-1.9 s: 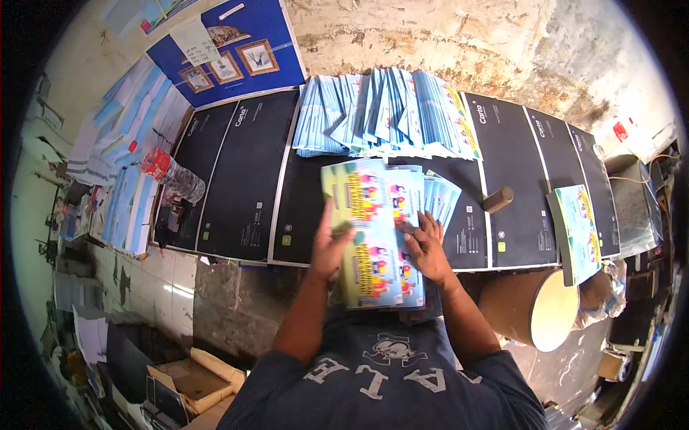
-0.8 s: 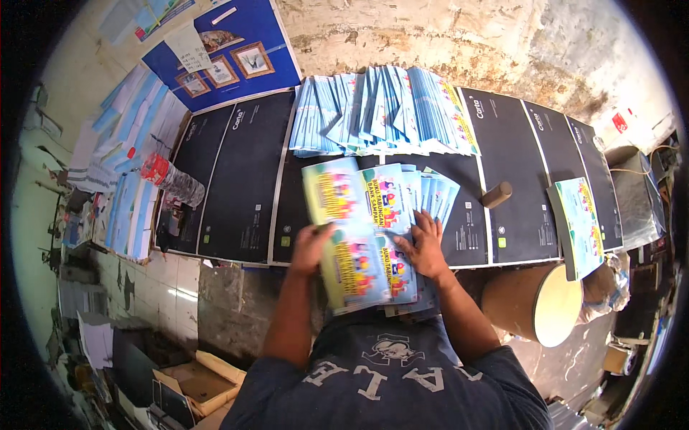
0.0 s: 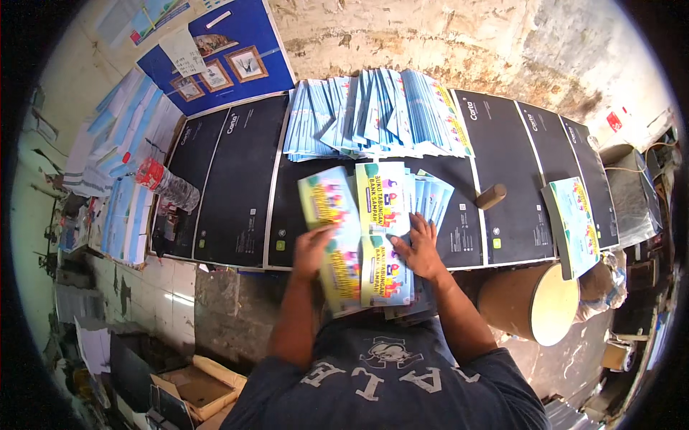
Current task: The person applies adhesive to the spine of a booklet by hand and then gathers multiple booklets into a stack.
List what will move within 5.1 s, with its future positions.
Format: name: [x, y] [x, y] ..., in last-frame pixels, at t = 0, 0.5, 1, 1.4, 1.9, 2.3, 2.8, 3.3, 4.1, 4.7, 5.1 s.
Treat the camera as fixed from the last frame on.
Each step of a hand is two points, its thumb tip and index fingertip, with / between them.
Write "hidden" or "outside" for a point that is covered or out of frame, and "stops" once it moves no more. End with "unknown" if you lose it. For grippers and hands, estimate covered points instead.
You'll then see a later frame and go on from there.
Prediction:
left hand: [329, 233]/[336, 227] [340, 228]/[327, 203] [362, 229]/[340, 203] [305, 228]/[294, 201] [317, 224]/[305, 202] [343, 233]/[327, 207] [345, 230]/[357, 228] [344, 234]/[351, 235] [308, 235]/[319, 233] [348, 231]/[338, 213] [362, 231]/[370, 237]

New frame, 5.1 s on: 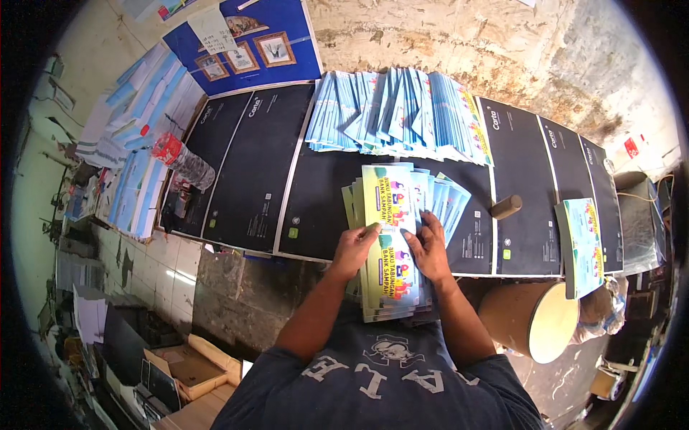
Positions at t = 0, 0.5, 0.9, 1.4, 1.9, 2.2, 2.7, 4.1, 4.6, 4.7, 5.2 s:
left hand: [378, 227]/[385, 234] [329, 218]/[337, 218] [354, 224]/[357, 227] [363, 223]/[363, 227] [369, 228]/[361, 201] [342, 217]/[332, 193] [373, 225]/[359, 197] [320, 206]/[328, 210] [308, 212]/[309, 199] [330, 217]/[328, 197] [360, 224]/[349, 201]
right hand: [406, 235]/[416, 234] [409, 237]/[419, 235] [402, 240]/[415, 233] [399, 241]/[416, 230] [396, 243]/[418, 226] [397, 244]/[419, 229] [393, 246]/[414, 230] [398, 245]/[419, 231] [400, 244]/[419, 228] [399, 244]/[419, 227] [431, 207]/[450, 198]

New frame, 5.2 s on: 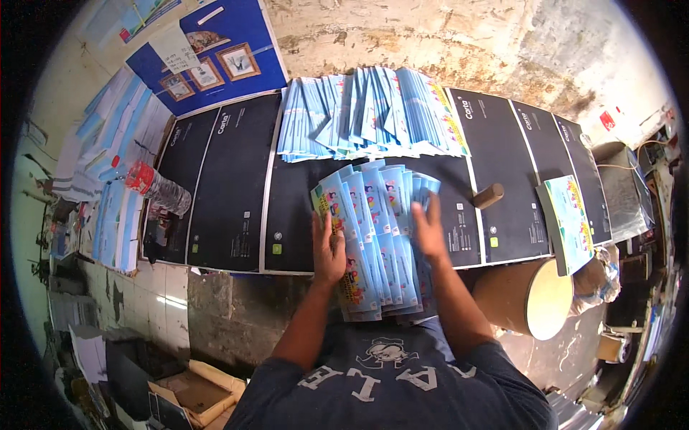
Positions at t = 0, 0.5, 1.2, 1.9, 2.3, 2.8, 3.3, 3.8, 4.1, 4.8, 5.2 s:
stack of folded blue booklet covers: [375, 236] [351, 231] [354, 218] [325, 234] [326, 225] [341, 245] [375, 219] [385, 230] [384, 234] [369, 231] [361, 228]
left hand: [342, 232]/[328, 210] [333, 234]/[323, 212] [348, 236]/[340, 217] [311, 274]/[288, 272] [345, 283]/[347, 275] [358, 293]/[364, 285] [386, 268]/[383, 212] [373, 246]/[372, 201] [374, 256]/[374, 210] [342, 246]/[339, 228] [317, 240]/[314, 217]
right hand: [412, 206]/[430, 193] [369, 258]/[386, 246] [359, 261]/[355, 234] [321, 266]/[364, 236] [340, 255]/[352, 221] [354, 269]/[381, 231] [398, 242]/[384, 198] [420, 231]/[411, 200] [408, 254]/[407, 205] [393, 242]/[401, 234] [396, 241]/[406, 231]

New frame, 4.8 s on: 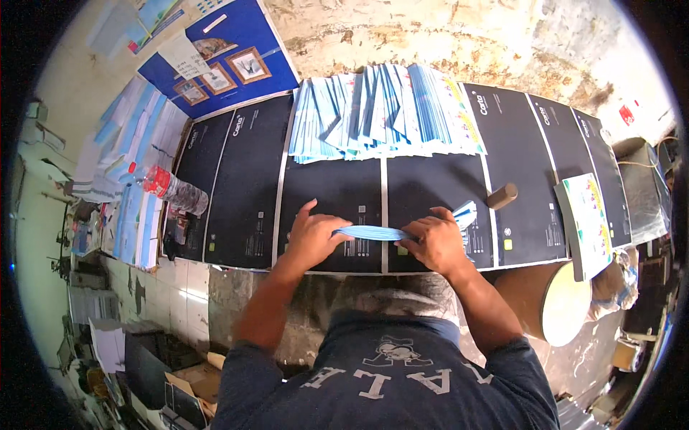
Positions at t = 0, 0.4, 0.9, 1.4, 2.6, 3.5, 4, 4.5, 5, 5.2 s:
stack of folded blue booklet covers: [377, 232] [372, 229] [397, 230] [393, 226] [393, 235] [402, 233] [383, 217] [389, 226] [374, 252] [363, 243]
left hand: [350, 247]/[348, 229] [326, 241]/[323, 218] [354, 270]/[326, 202] [341, 232]/[330, 227] [346, 251]/[341, 234] [358, 243]/[353, 233] [360, 235]/[352, 214] [391, 244]/[388, 243] [373, 268]/[368, 265] [360, 254]/[355, 249]
right hand: [401, 244]/[410, 236] [404, 243]/[414, 233] [404, 248]/[402, 216] [445, 243]/[449, 219] [450, 244]/[454, 223] [429, 244]/[424, 216] [435, 237]/[432, 210] [392, 249]/[404, 230] [356, 199]/[364, 172] [343, 204]/[354, 170]

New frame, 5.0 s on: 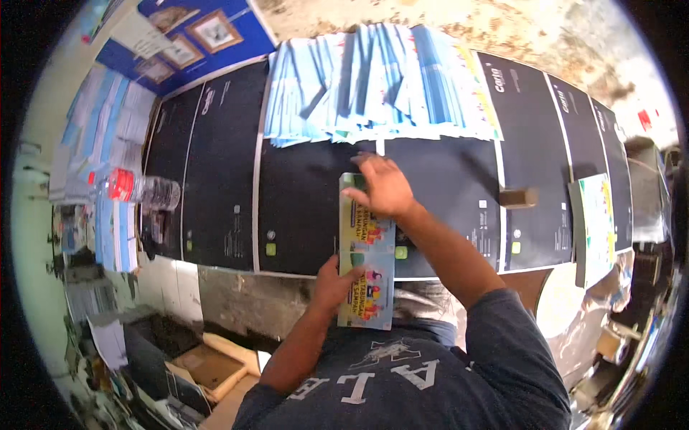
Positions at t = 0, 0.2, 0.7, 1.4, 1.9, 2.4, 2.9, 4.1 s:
stack of folded blue booklet covers: [367, 247] [355, 239] [350, 209] [333, 219] [400, 224] [494, 95] [431, 107] [455, 95]
left hand: [366, 270]/[361, 264] [352, 254]/[345, 247] [347, 239]/[343, 229] [346, 256]/[345, 246] [398, 244]/[397, 217] [497, 82]/[487, 81] [433, 90]/[415, 94] [316, 205]/[311, 190]
right hand: [347, 192]/[357, 159] [332, 206]/[345, 161] [328, 253]/[337, 207] [369, 258]/[385, 225] [433, 242]/[433, 223] [526, 233]/[538, 226] [520, 236]/[524, 233] [580, 246]/[593, 238]

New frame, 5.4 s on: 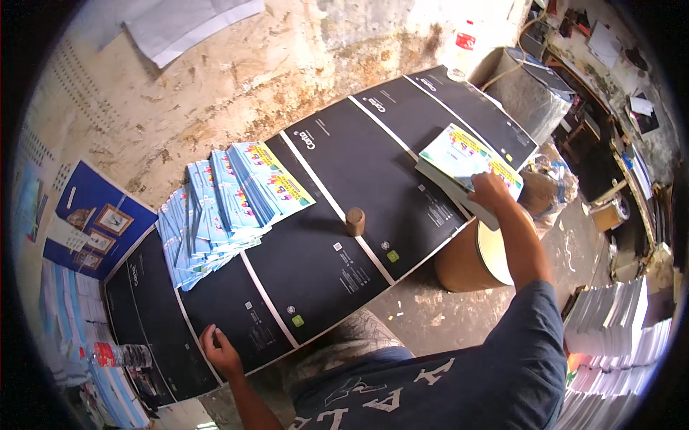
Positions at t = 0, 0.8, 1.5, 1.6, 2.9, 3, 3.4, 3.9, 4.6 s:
batch of printed cover sheets with white backs: [472, 163] [264, 338] [268, 316] [270, 317] [303, 334] [303, 334] [304, 335] [304, 333] [286, 315]
left hand: [217, 332]/[213, 327] [234, 349]/[231, 337] [236, 344]/[228, 333] [236, 342]/[228, 332] [260, 354]/[266, 355] [261, 356]/[266, 356] [263, 357]/[263, 357] [270, 372]/[263, 356] [256, 351]/[249, 348]
right hand: [473, 195]/[477, 187] [287, 331]/[283, 310] [327, 289]/[323, 276] [327, 288]/[325, 275] [378, 314]/[360, 303] [376, 313]/[357, 304] [370, 307]/[354, 302] [374, 308]/[355, 301] [340, 301]/[359, 287]

